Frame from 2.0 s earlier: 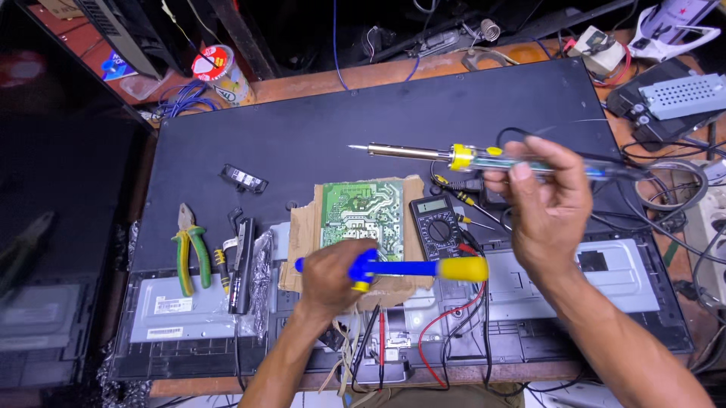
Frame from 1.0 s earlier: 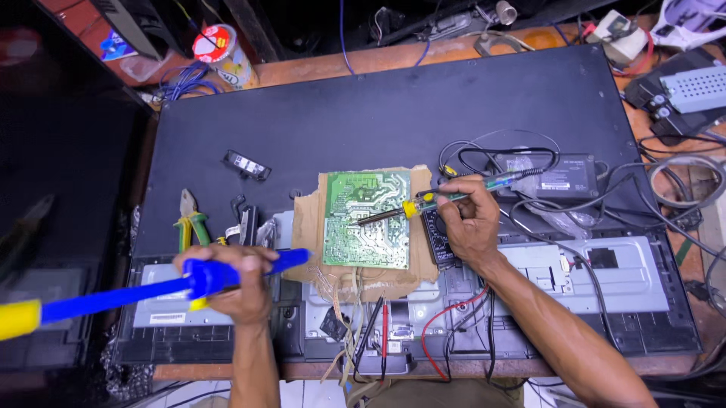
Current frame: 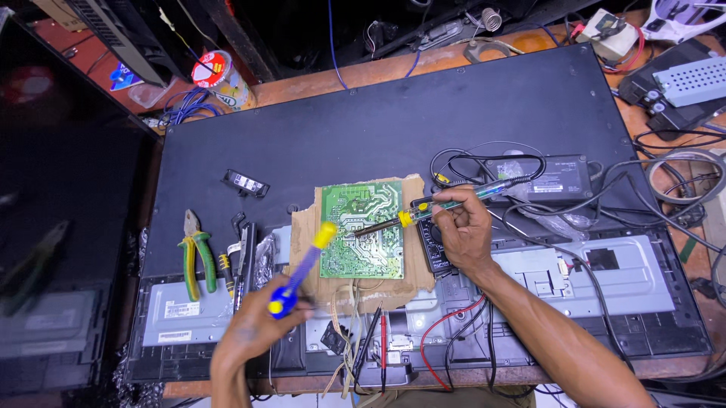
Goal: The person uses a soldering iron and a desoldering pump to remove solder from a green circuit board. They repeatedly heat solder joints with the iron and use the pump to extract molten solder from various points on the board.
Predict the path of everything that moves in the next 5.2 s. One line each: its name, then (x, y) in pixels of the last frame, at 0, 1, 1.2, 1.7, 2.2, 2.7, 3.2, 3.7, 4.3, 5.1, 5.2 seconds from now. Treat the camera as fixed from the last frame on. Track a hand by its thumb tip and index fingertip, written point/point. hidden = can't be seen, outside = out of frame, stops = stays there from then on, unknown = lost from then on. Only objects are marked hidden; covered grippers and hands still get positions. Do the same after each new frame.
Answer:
blue and yellow desoldering pump: (289, 292) (318, 248) (315, 249) (315, 250) (317, 250) (319, 249) (323, 251) stops
left hand: (309, 317)/(306, 299) (328, 263)/(322, 261) (326, 262)/(318, 263) (325, 263)/(318, 263) (326, 265)/(321, 263) (329, 261)/(323, 260) (330, 262)/(326, 259) (329, 262)/(326, 255) (329, 263)/(327, 254) stops

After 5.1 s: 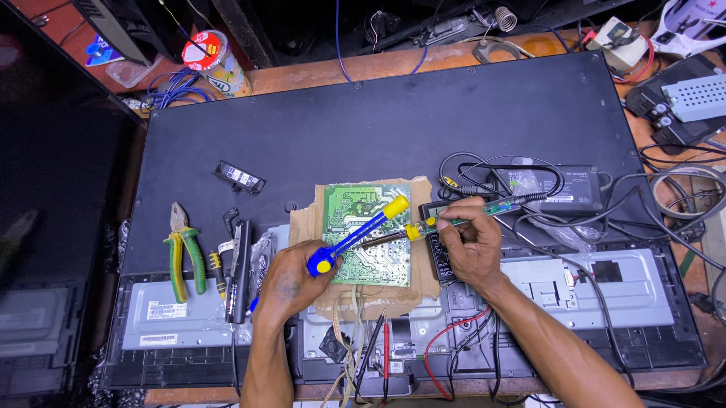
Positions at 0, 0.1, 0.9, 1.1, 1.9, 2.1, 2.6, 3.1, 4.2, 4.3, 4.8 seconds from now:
soldering iron with clear handle and yellow collar: (430, 227) (430, 227) (430, 227) (430, 228) (449, 208) (456, 220) (479, 214) (453, 221) (432, 223) (431, 225) (425, 225)
blue and yellow desoldering pump: (329, 256) (329, 256) (326, 260) (325, 264) (347, 296) (372, 304) (394, 308) (396, 303) (258, 246) (258, 248) (261, 262)
left hand: (335, 271)/(333, 262) (336, 271)/(334, 262) (334, 275)/(332, 269) (332, 280)/(329, 274) (370, 305)/(354, 291) (399, 327)/(363, 300) (425, 334)/(388, 305) (451, 325)/(412, 290) (258, 282)/(264, 215) (258, 283)/(265, 217) (274, 302)/(276, 232)
right hand: (444, 219)/(445, 216) (444, 219)/(445, 216) (444, 220)/(446, 217) (444, 221)/(445, 217) (466, 208)/(471, 204) (477, 223)/(482, 214) (500, 218)/(509, 209) (473, 223)/(481, 212) (446, 218)/(444, 210) stops

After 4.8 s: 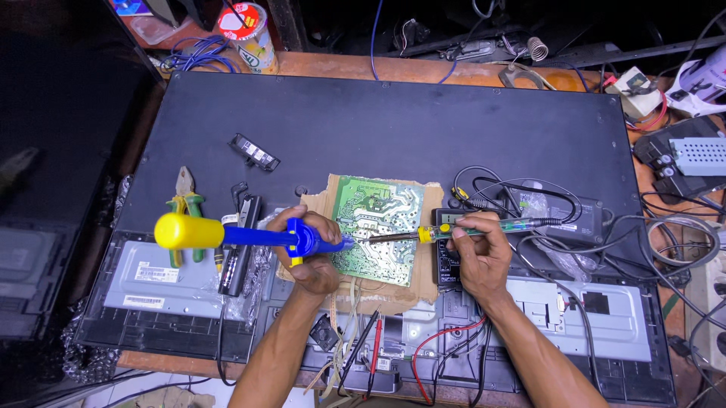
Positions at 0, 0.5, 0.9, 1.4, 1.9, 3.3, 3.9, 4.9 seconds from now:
left hand: (293, 279)/(300, 212) (291, 284)/(299, 215) (290, 287)/(299, 217) (289, 286)/(299, 216) (289, 286)/(299, 217) (281, 286)/(293, 216) (283, 284)/(295, 216) (274, 280)/(285, 213)

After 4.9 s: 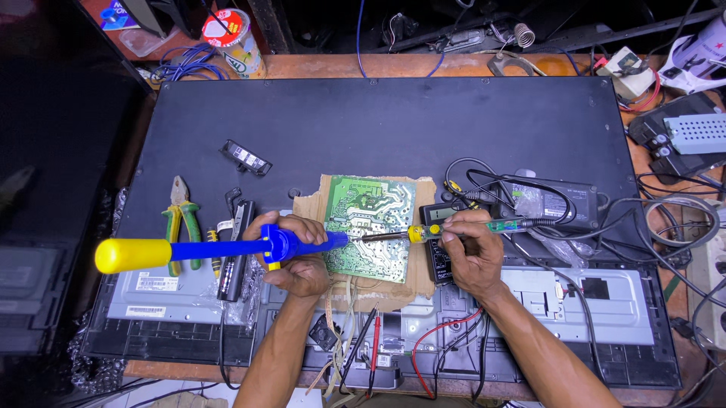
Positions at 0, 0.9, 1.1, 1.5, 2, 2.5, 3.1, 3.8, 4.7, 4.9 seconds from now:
soldering iron with clear handle and yellow collar: (433, 232) (433, 234) (433, 234) (463, 219) (487, 208) (505, 242) (489, 232) (440, 216) (432, 222) (431, 223)
blue and yellow desoldering pump: (262, 246) (265, 247) (268, 246) (293, 259) (332, 286) (403, 302) (421, 304) (239, 248) (254, 250) (257, 254)
left hand: (262, 284)/(272, 217) (262, 287)/(276, 219) (267, 287)/(278, 219) (311, 290)/(308, 229) (359, 287)/(337, 255) (390, 295)/(398, 288) (461, 297)/(467, 296) (287, 219)/(273, 222) (250, 280)/(263, 223) (255, 289)/(264, 229)
right hand: (448, 230)/(447, 226) (448, 232)/(446, 230) (447, 232)/(445, 231) (482, 218)/(489, 216) (511, 223)/(525, 198) (535, 255)/(550, 235) (515, 247)/(522, 233) (457, 219)/(465, 193) (445, 215)/(447, 208) (443, 217)/(444, 212)

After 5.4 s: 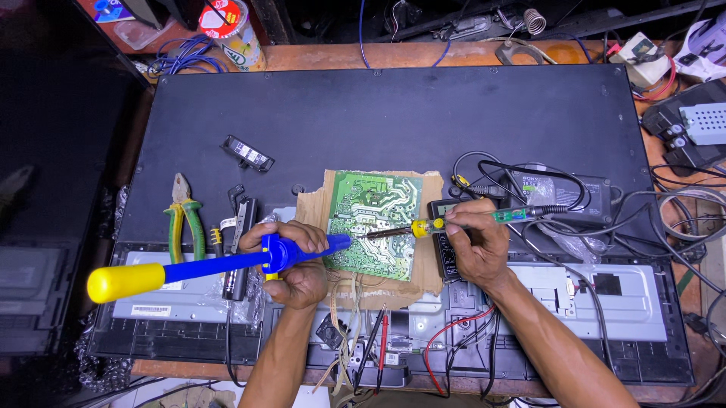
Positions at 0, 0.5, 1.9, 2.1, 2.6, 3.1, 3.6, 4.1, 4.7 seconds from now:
right hand: (450, 223)/(448, 218) (452, 221)/(452, 216) (448, 226)/(446, 226) (448, 225)/(447, 225) (447, 223)/(445, 220) (437, 220)/(429, 218) (434, 226)/(426, 219) (443, 221)/(435, 215) (442, 222)/(435, 216)

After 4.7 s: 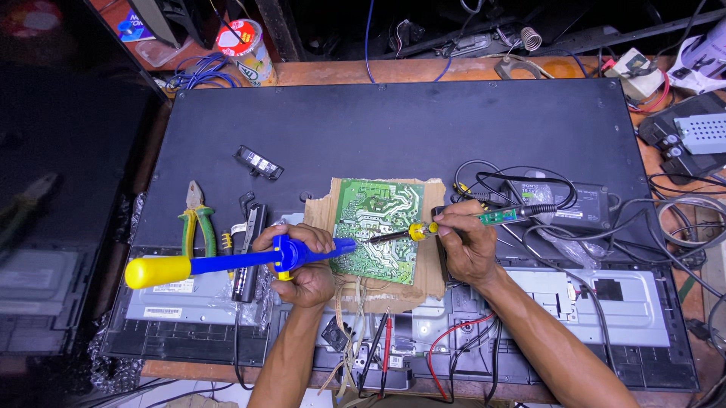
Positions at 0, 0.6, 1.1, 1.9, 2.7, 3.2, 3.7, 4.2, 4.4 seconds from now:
soldering iron with clear handle and yellow collar: (433, 228) (433, 228) (429, 233) (421, 228) (422, 234) (420, 238) (458, 211) (453, 198) (492, 190)
blue and yellow desoldering pump: (273, 256) (275, 258) (277, 256) (276, 256) (264, 251) (287, 262) (247, 283) (219, 271) (353, 260)
left hand: (264, 290)/(281, 233) (264, 292)/(282, 232) (267, 290)/(285, 231) (267, 289)/(283, 231) (258, 284)/(268, 227) (298, 294)/(300, 234) (252, 325)/(249, 253) (264, 255)/(236, 236) (365, 259)/(353, 246)
right hand: (443, 224)/(437, 219) (443, 224)/(438, 220) (437, 231)/(428, 229) (424, 227)/(415, 230) (425, 237)/(415, 242) (426, 240)/(414, 244) (474, 211)/(475, 199) (466, 204)/(487, 173) (510, 201)/(542, 166)

